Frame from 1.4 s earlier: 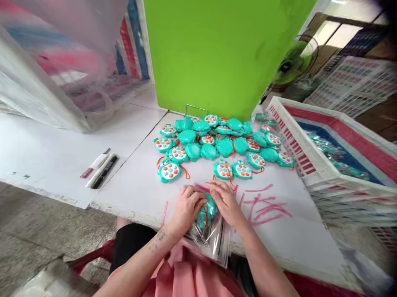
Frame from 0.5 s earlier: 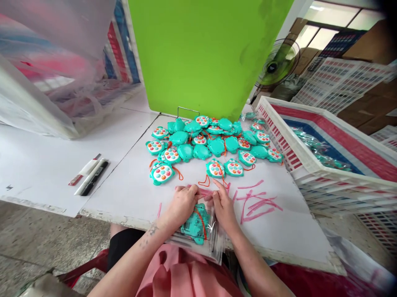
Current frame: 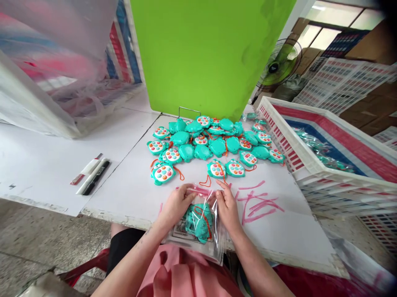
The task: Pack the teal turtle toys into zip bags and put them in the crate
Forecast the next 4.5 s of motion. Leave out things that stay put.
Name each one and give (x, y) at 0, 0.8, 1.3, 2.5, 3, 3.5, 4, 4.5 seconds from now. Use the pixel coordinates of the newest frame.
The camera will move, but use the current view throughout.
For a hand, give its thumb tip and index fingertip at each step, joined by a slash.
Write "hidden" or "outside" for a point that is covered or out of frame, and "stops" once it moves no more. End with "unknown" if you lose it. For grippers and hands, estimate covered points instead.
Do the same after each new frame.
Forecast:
teal turtle toy: (200, 222) (200, 221) (198, 223) (201, 220) (204, 220) (204, 219) (206, 216) (208, 215)
pink peel-off strip: (201, 191) (200, 191) hidden (196, 190) (266, 204) (255, 215) (240, 232) (245, 234)
left hand: (195, 194)/(194, 188) (193, 194)/(197, 194) (194, 195)/(195, 200) (192, 196)/(197, 197) (193, 196)/(198, 197) (193, 196)/(193, 201) (192, 194)/(196, 194) (191, 200)/(196, 203)
right hand: (218, 190)/(217, 181) (205, 189)/(201, 179) (194, 190)/(182, 181) (197, 183)/(199, 187) (276, 198)/(279, 198) (220, 194)/(218, 193) (225, 199)/(219, 198) (228, 201)/(223, 203)

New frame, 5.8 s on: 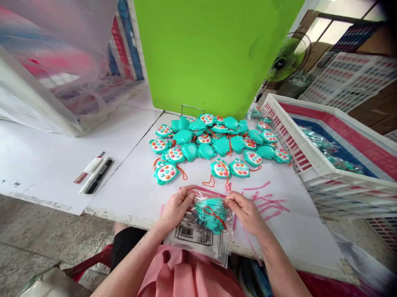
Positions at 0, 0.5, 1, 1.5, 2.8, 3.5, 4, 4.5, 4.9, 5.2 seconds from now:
teal turtle toy: (212, 214) (229, 209) (385, 172) hidden hidden hidden hidden hidden hidden hidden
clear plastic bag: (210, 214) (227, 210) (384, 172) hidden hidden hidden hidden hidden hidden hidden
teal turtle toy: (220, 169) (220, 169) (220, 169) (220, 169) (220, 169) (220, 169) (218, 169) (216, 178) (228, 179) (223, 188)
pink peel-off strip: (249, 239) (287, 250) (250, 233) hidden hidden hidden hidden hidden hidden hidden
left hand: (195, 194)/(198, 188) (196, 195)/(199, 189) (196, 198)/(199, 195) (199, 201)/(205, 197) (201, 201)/(208, 195) (202, 202)/(200, 208) (203, 202)/(201, 207) (203, 202)/(202, 206) (203, 202)/(201, 207) (204, 203)/(203, 189)
right hand: (228, 200)/(228, 206) (244, 196)/(244, 200) (235, 186)/(233, 183) (203, 197)/(208, 197) (202, 205)/(205, 205) (203, 204)/(207, 210) (213, 184)/(215, 171) (214, 186)/(217, 173) (230, 186)/(230, 171) (227, 197)/(224, 182)

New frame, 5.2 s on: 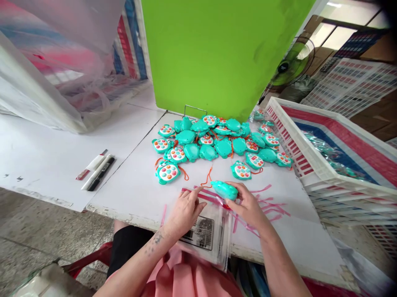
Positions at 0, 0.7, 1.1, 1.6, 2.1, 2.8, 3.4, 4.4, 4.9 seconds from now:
teal turtle toy: (225, 190) (214, 206) (214, 204) (211, 211) (215, 218) (212, 195) (205, 213) (205, 213) (200, 217)
clear plastic bag: (202, 229) (201, 230) (201, 230) (201, 233) (201, 237) (202, 229) (201, 227) (201, 229) (202, 217)
pink peel-off strip: hidden hidden hidden hidden hidden (201, 195) (208, 193) (205, 193) (204, 187)
left hand: (204, 204)/(204, 190) (198, 207)/(206, 197) (201, 204)/(206, 200) (200, 206)/(208, 196) (201, 208)/(206, 191) (208, 208)/(205, 208) (203, 203)/(203, 204) (203, 202)/(203, 203) (196, 194)/(191, 176)
right hand: (228, 199)/(225, 184) (220, 216)/(214, 200) (218, 214)/(215, 198) (217, 222)/(213, 203) (220, 222)/(218, 211) (218, 191)/(214, 180) (217, 190)/(212, 186) (217, 205)/(211, 192) (223, 195)/(221, 185)

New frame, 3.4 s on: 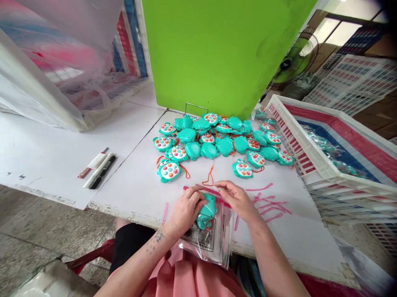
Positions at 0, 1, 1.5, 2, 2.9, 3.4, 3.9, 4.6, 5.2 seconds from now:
teal turtle toy: (207, 211) (206, 211) (202, 215) (209, 214) (210, 225) (210, 221) stops
clear plastic bag: (203, 225) (202, 227) (204, 215) (207, 212) (207, 223) (209, 218) stops
pink peel-off strip: (210, 191) (207, 191) (206, 185) (209, 187) (260, 200) (286, 207) (290, 233) stops
left hand: (205, 201)/(205, 202) (205, 200)/(204, 201) (198, 192)/(192, 174) (200, 191)/(198, 196) (200, 198)/(203, 201) (199, 197)/(204, 197) (199, 198)/(203, 199) (200, 200)/(203, 198) (200, 199)/(201, 202)
right hand: (219, 188)/(213, 184) (219, 203)/(213, 191) (225, 193)/(223, 183) (228, 192)/(226, 181) (199, 189)/(191, 186) (289, 205)/(287, 200) (296, 211)/(301, 199) (248, 200)/(244, 195) (225, 201)/(222, 190)

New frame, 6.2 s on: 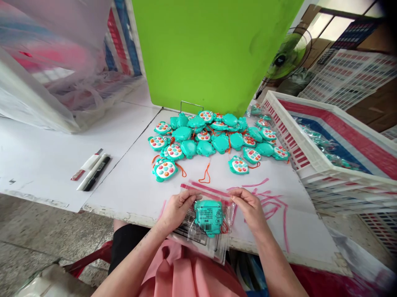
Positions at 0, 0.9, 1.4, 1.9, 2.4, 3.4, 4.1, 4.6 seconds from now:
teal turtle toy: (208, 217) (209, 219) (209, 219) (208, 219) (209, 218) (356, 136) (337, 160) (337, 160)
clear plastic bag: (210, 217) (210, 219) (211, 219) (210, 219) (210, 218) (356, 138) (337, 159) (337, 159)
left hand: (196, 197)/(202, 196) (197, 197)/(200, 204) (197, 197)/(199, 204) (197, 196)/(199, 203) (197, 196)/(199, 203) (196, 198)/(199, 197) (201, 203)/(205, 193) (203, 207)/(207, 202)
right hand: (231, 196)/(229, 195) (234, 193)/(221, 196) (228, 197)/(222, 192) (228, 197)/(222, 194) (227, 196)/(222, 192) (343, 169)/(378, 161) (209, 180)/(211, 181) (213, 159)/(211, 150)

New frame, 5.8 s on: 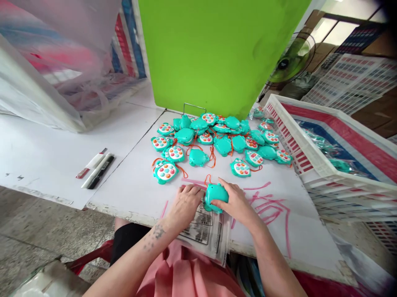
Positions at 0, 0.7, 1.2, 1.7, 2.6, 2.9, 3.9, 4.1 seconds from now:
teal turtle toy: (216, 197) (239, 188) (225, 198) (214, 191) (209, 211) (209, 211) (206, 223) (206, 223)
left hand: (201, 200)/(204, 194) (205, 192)/(204, 195) (205, 204)/(209, 191) (209, 204)/(204, 205) (207, 201)/(206, 203) (208, 203)/(208, 204) (206, 201)/(204, 204) (206, 201)/(204, 205)
right hand: (214, 200)/(216, 179) (246, 183)/(241, 177) (234, 197)/(229, 187) (220, 192)/(221, 182) (219, 191)/(214, 186) (216, 193)/(211, 188) (220, 192)/(215, 184) (220, 191)/(215, 184)

